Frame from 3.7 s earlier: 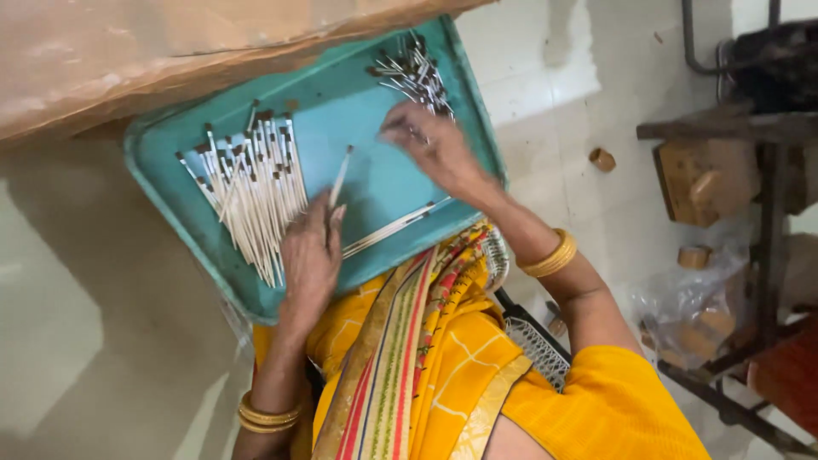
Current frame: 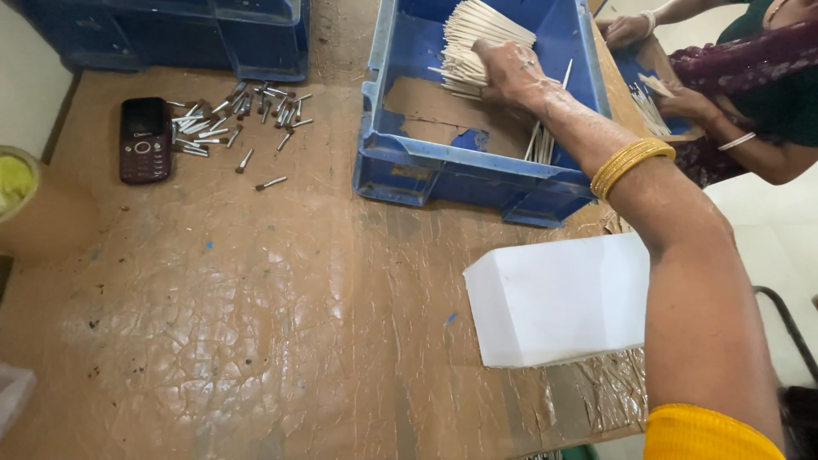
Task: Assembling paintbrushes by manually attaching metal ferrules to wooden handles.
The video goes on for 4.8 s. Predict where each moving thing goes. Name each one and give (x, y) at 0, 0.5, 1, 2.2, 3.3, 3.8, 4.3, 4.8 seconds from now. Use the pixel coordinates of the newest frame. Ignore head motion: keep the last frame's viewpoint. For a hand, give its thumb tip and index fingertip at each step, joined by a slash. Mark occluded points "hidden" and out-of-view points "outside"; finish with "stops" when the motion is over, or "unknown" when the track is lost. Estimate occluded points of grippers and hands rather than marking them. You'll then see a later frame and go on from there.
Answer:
bundle of wooden handles: (486, 45) (516, 61) (565, 194) (458, 450) outside outside outside outside
white cardboard box: (562, 302) (562, 302) (562, 302) (562, 302) (562, 302) (614, 358) (638, 363) (543, 267)
right hand: (485, 89)/(481, 55) (502, 57)/(496, 38) (507, 172)/(534, 142) outside/(394, 409) outside (725, 443)/outside (737, 438)/(761, 451) (760, 423)/(772, 430)

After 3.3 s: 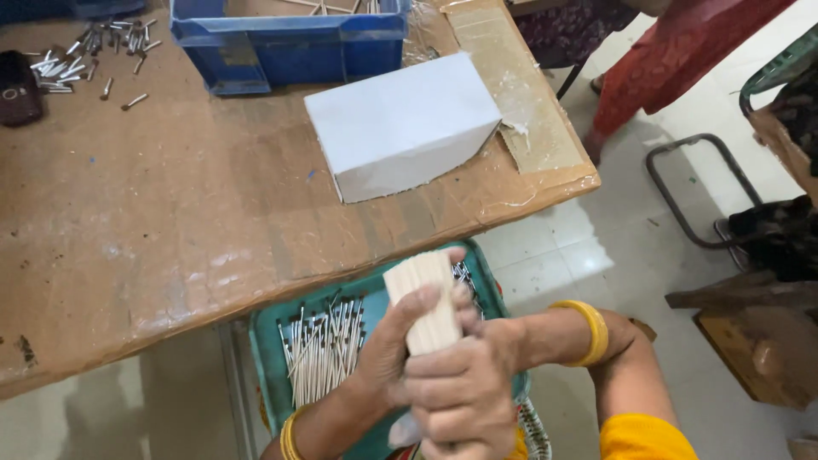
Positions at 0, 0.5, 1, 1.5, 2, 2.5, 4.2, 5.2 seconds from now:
bundle of wooden handles: (426, 307) (503, 173) (503, 161) (495, 151) (439, 96) (400, 107) (583, 40) hidden
white cardboard box: (403, 125) (416, 119) (427, 110) (339, 59) (226, 59) (274, 72) (395, 76) (412, 103)
left hand: (428, 285)/(449, 247) (378, 173)/(331, 67) (385, 176)/(351, 72) (284, 107)/(273, 83) (180, 105)/(195, 73) (228, 100)/(248, 82) (352, 143)/(310, 71) (367, 181)/(350, 90)
right hand: (436, 402)/(442, 413) (483, 145)/(502, 151) (487, 137)/(505, 142) (492, 115)/(507, 122) (424, 64)/(435, 71) (373, 87)/(393, 90) (587, 6)/(582, 18) unknown

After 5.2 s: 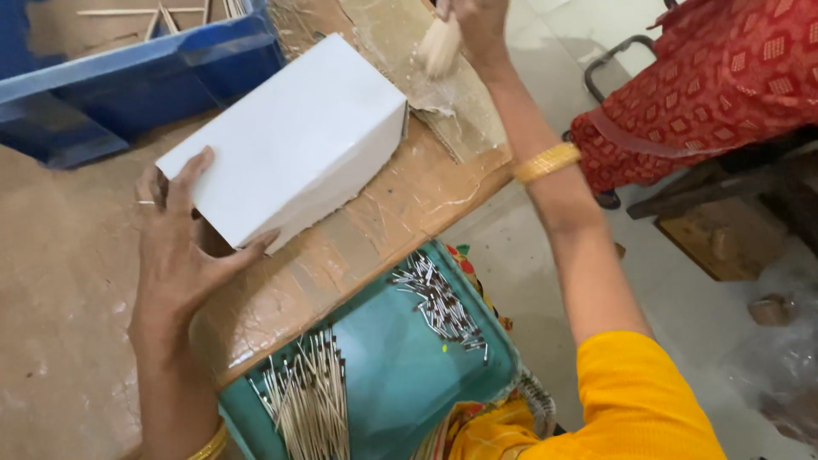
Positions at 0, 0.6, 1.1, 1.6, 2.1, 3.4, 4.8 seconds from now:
bundle of wooden handles: hidden (438, 347) (344, 421) (361, 423) (335, 417) (325, 430) (324, 428)
white cardboard box: (288, 143) (270, 262) hidden hidden hidden hidden hidden
left hand: (271, 242)/(205, 153) (394, 414)/(420, 360) (371, 422)/(380, 399) (382, 429)/(379, 418) (357, 422)/(340, 399) (356, 429)/(356, 418) (355, 423)/(354, 415)

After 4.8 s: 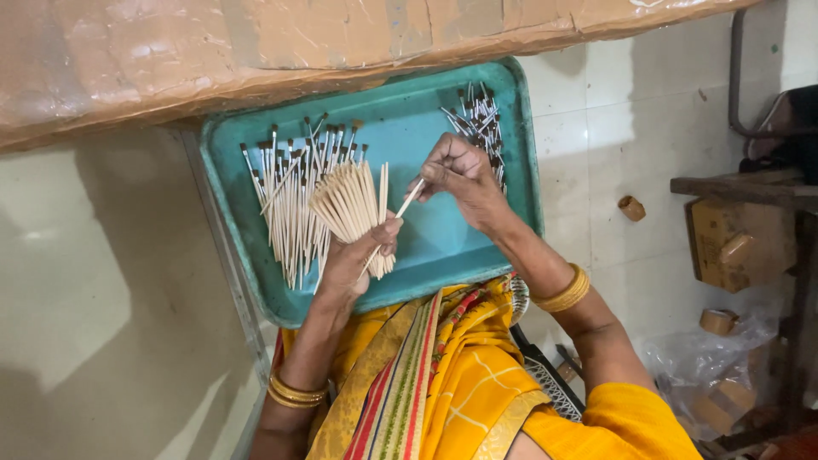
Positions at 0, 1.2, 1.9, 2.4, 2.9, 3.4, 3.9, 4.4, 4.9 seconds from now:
bundle of wooden handles: (357, 215) (358, 219) (344, 234) (356, 222) (354, 224) (397, 245) (335, 233) (351, 225) (383, 245)
thin wooden paintbrush: (406, 204) (421, 258) stops
thin wooden paintbrush: hidden (405, 210) (399, 231) (414, 257) stops
thin wooden paintbrush: hidden hidden hidden (403, 210) (403, 209) (412, 202) (374, 198) hidden hidden
left hand: (392, 225)/(392, 218) (391, 227)/(391, 219) (376, 248)/(371, 243) (387, 232)/(389, 222) (390, 239)/(387, 220) (410, 242)/(394, 226) (371, 246)/(363, 238) (387, 238)/(385, 228) (388, 247)/(382, 231)
right hand: (429, 164)/(432, 169) (432, 164)/(432, 169) (450, 125)/(450, 111) (431, 163)/(432, 168) (423, 175)/(425, 180) (418, 177)/(425, 185) (449, 138)/(453, 129) (430, 167)/(429, 172) (417, 173)/(418, 177)

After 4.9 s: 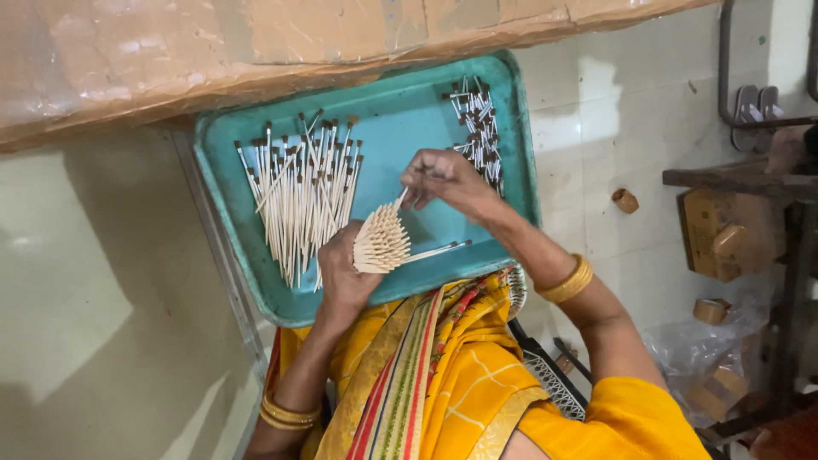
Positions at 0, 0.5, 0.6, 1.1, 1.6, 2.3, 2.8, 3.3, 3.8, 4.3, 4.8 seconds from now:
bundle of wooden handles: (380, 241) (338, 230) (336, 225) (345, 222) (346, 225) (326, 231) (323, 227) (341, 226) (342, 226) (339, 248) (341, 215)
thin wooden paintbrush: hidden (369, 217) (376, 216) (390, 213) (397, 211) (360, 207) (387, 222) (387, 222) hidden hidden hidden
thin wooden paintbrush: hidden hidden hidden hidden hidden hidden (361, 214) (390, 218) (394, 214) (384, 220) hidden
left hand: (384, 244)/(379, 228) (371, 234)/(361, 218) (373, 232)/(363, 211) (381, 233)/(377, 222) (382, 235)/(383, 227) (354, 237)/(345, 228) (357, 232)/(352, 221) (378, 236)/(377, 228) (384, 236)/(382, 228) (373, 254)/(352, 241) (369, 233)/(374, 222)
right hand: (412, 169)/(413, 172) (457, 103)/(456, 86) (444, 116)/(443, 106) (423, 155)/(419, 162) (426, 161)/(426, 165) (450, 126)/(453, 104) (427, 114)/(431, 107) (412, 176)/(417, 177) (412, 180)/(414, 178) (431, 117)/(435, 121) (426, 145)/(429, 147)

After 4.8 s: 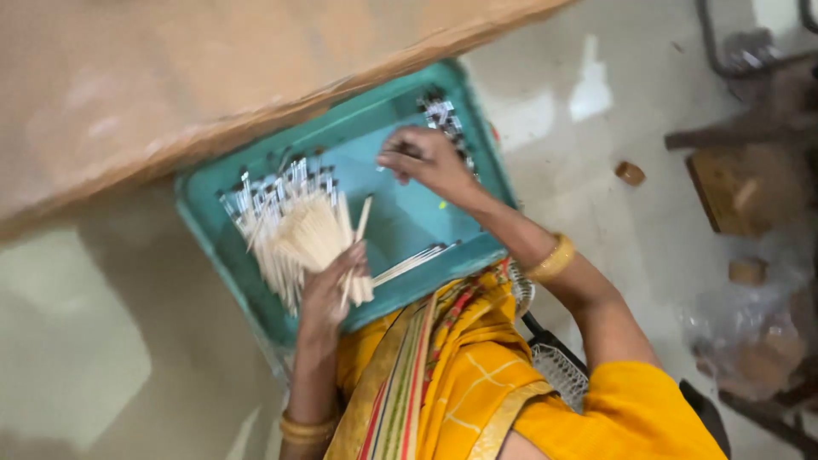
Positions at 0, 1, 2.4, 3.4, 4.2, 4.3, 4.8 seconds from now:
bundle of wooden handles: (322, 240) (366, 261) (323, 247) (312, 254) (321, 260) (318, 266) (319, 248)
left hand: (351, 253)/(356, 240) (371, 262)/(361, 242) (356, 250)/(357, 240) (347, 257)/(347, 248) (350, 266)/(341, 254) (350, 266)/(346, 262) (351, 252)/(354, 240)
right hand: (384, 159)/(388, 160) (378, 192)/(383, 196) (383, 184)/(387, 186) (375, 168)/(377, 169) (413, 151)/(399, 134) (415, 142)/(401, 127) (382, 174)/(384, 177)

